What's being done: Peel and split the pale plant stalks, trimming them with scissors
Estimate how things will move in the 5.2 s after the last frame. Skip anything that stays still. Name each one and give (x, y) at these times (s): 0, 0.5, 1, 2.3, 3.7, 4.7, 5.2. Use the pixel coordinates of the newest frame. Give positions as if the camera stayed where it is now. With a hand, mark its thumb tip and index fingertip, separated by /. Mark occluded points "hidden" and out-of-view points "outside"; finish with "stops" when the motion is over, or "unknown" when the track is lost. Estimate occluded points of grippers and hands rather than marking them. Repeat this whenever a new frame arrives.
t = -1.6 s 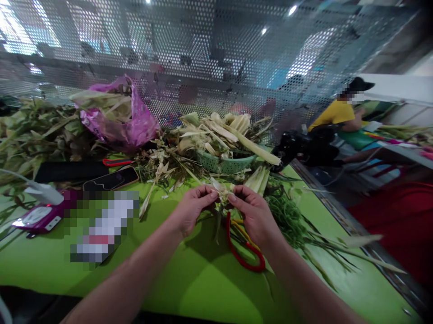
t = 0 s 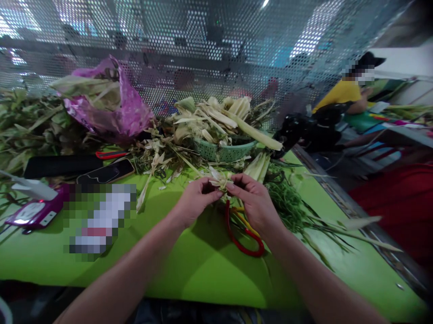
bunch of small pale plant peelings: (221, 183) (221, 181) (222, 181) (217, 181) (216, 180) (214, 180) (212, 180)
left hand: (228, 193)/(225, 186) (225, 187)/(223, 181) (226, 193)/(224, 183) (216, 180)/(216, 178) (215, 178)/(208, 183) (215, 181)/(208, 182) (209, 178)/(202, 180)
right hand: (227, 183)/(228, 180) (227, 182)/(228, 175) (227, 184)/(228, 181) (219, 189)/(220, 187) (223, 188)/(223, 193) (218, 190)/(218, 194) (215, 196)/(218, 195)

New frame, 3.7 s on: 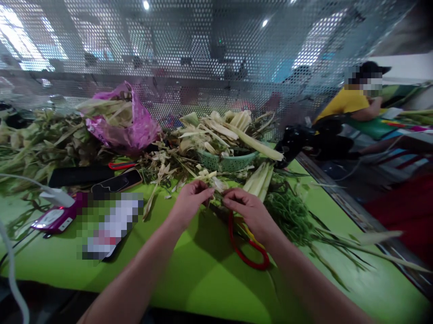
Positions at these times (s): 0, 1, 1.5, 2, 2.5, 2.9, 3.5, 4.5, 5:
bunch of small pale plant peelings: (218, 190) (216, 190) (214, 190) (216, 191) (218, 191) (218, 195) (221, 196) (228, 197) (229, 196)
left hand: (217, 188)/(210, 193) (217, 190)/(210, 192) (212, 188)/(205, 190) (212, 189)/(206, 191) (214, 190)/(208, 191) (216, 193)/(211, 194) (218, 199)/(216, 199) (228, 203)/(225, 202) (230, 202)/(229, 201)
right hand: (224, 198)/(224, 203) (220, 200)/(220, 204) (218, 206)/(221, 205) (222, 203)/(221, 204) (229, 199)/(229, 201) (224, 196)/(220, 191) (222, 203)/(218, 197) (231, 194)/(227, 189) (232, 192)/(228, 186)

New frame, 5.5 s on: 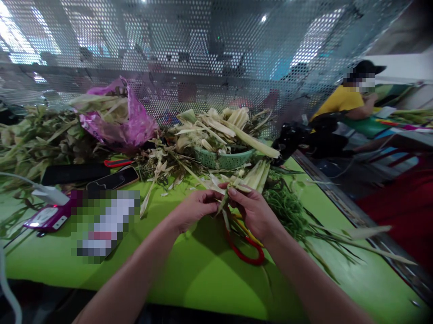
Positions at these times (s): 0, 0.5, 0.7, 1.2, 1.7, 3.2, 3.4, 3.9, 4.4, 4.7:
bunch of small pale plant peelings: (225, 193) (222, 191) (221, 190) (221, 191) (217, 190) stops
left hand: (226, 206)/(228, 204) (216, 198)/(219, 201) (219, 196)/(221, 201) (216, 204)/(220, 207) (214, 189)/(212, 192) (216, 192)/(217, 194) (216, 192)/(214, 192) (213, 193)/(208, 196) (213, 195)/(212, 195) (215, 202)/(215, 203)
right hand: (228, 191)/(222, 183) (224, 190)/(222, 183) (225, 191)/(222, 184) (220, 193)/(220, 191) (218, 198)/(220, 200) (222, 201)/(222, 199) (220, 200)/(221, 197) (217, 199)/(220, 200) (216, 198)/(218, 197) (220, 195)/(222, 187)

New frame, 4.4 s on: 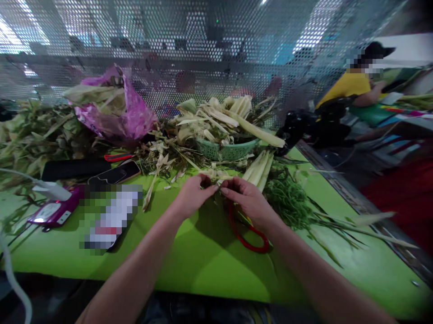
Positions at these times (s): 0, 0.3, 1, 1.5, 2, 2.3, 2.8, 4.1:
left hand: (218, 186)/(216, 186) (219, 193)/(220, 194) (226, 196)/(224, 198) (228, 189)/(227, 191) (229, 187)/(227, 186) (222, 181)/(216, 176) (221, 178)/(215, 177) (212, 170)/(215, 172)
right hand: (221, 189)/(223, 188) (225, 186)/(227, 178) (230, 182)/(232, 181) (232, 180)/(234, 181) (231, 180)/(233, 178) (220, 190)/(221, 181) (221, 192)/(224, 191) (222, 190)/(223, 188)

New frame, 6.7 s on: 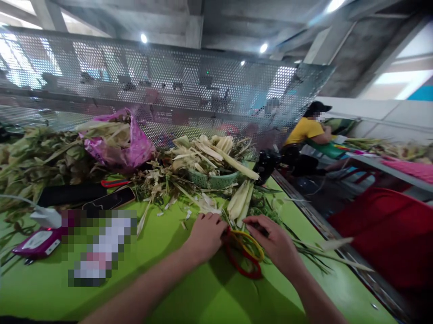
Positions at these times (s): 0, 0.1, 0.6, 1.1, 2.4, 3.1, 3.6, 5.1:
broad pale green husk: (237, 200) (237, 200) (237, 200) (237, 200) (205, 197) (206, 199) (223, 203) (223, 210)
narrow pale husk strip: hidden hidden hidden hidden hidden hidden (220, 188) (208, 190)
left hand: (228, 237)/(227, 229) (235, 237)/(232, 230) (220, 213)/(221, 212) (221, 217)/(223, 215) (209, 204)/(209, 206) (216, 212)/(210, 204) (214, 215)/(214, 218) (214, 207)/(212, 210)
right hand: (248, 225)/(244, 222) (246, 218)/(240, 214) (236, 206)/(238, 208) (245, 210)/(245, 211) (213, 219)/(218, 220) (216, 214)/(219, 219) (221, 213)/(220, 206) (221, 211)/(222, 211)

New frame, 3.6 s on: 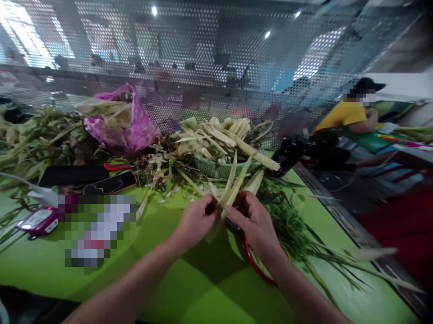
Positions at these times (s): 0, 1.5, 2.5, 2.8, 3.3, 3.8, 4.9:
broad pale green husk: (231, 194) (231, 203) (245, 196) (249, 193) (251, 192) (231, 189) (243, 188)
narrow pale husk strip: (230, 177) (215, 179) (201, 174) (181, 164) (189, 175) (222, 185) (218, 182)
left hand: (220, 208)/(219, 212) (220, 199)/(218, 203) (209, 190)/(206, 194) (194, 178)/(190, 182) (196, 180)/(196, 180) (224, 208)/(223, 205) (221, 206)/(217, 203)
right hand: (228, 207)/(228, 198) (229, 204)/(230, 205) (238, 197)/(240, 196) (245, 194)/(248, 191) (247, 193)/(249, 189) (232, 201)/(234, 190) (230, 203)/(231, 203)

